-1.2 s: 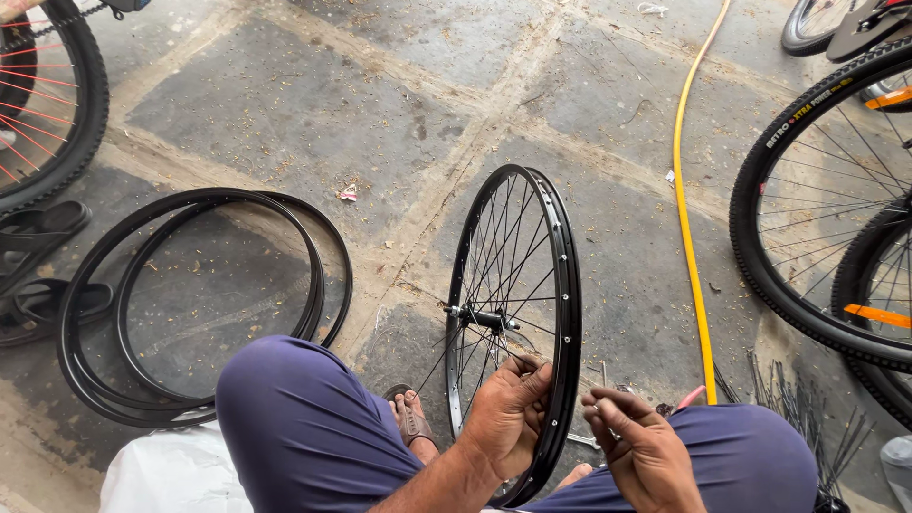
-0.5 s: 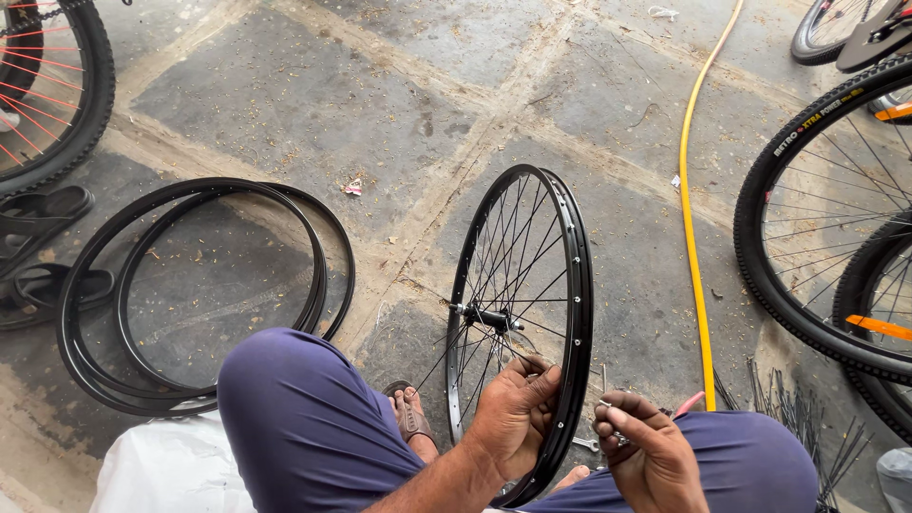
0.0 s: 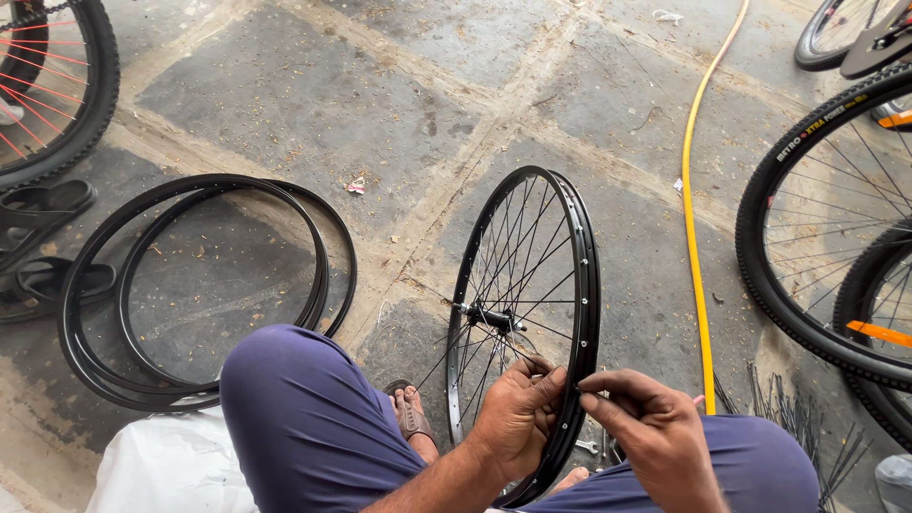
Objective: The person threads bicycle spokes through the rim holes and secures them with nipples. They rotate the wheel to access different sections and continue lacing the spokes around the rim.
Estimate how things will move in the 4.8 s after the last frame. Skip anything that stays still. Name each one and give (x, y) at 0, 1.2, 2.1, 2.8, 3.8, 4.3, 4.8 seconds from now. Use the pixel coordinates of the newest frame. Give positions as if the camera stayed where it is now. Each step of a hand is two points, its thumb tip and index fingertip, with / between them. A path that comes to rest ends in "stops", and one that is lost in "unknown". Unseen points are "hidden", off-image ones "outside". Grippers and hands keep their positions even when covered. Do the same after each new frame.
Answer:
left hand: (557, 367)/(553, 367) (550, 377)/(551, 364) (556, 374)/(575, 366) (556, 363)/(577, 355) (557, 376)/(573, 358) (570, 357)/(591, 351) (573, 356)/(591, 354)
right hand: (592, 406)/(585, 388) (568, 380)/(569, 358) (570, 387)/(574, 358) (569, 383)/(573, 351) (581, 380)/(580, 351) (583, 373)/(588, 345) (583, 381)/(586, 347)

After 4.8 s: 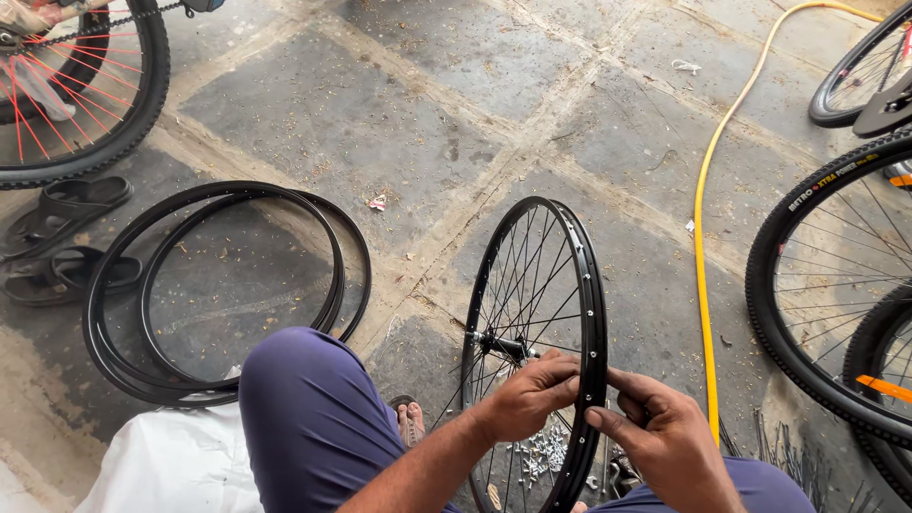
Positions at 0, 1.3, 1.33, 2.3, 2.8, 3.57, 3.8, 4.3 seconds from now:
left hand: (583, 385)/(601, 385) (611, 399)/(624, 390) (610, 397)/(623, 388) (612, 410)/(618, 401) (605, 408)/(617, 395) (602, 408)/(615, 398) (604, 407)/(611, 405) (495, 237)/(495, 224)
right hand: (591, 411)/(596, 377) (603, 343)/(618, 335) (603, 343)/(618, 334) (602, 340)/(606, 333) (597, 349)/(604, 343) (592, 351)/(592, 347) (625, 328)/(592, 334) (593, 349)/(579, 332)

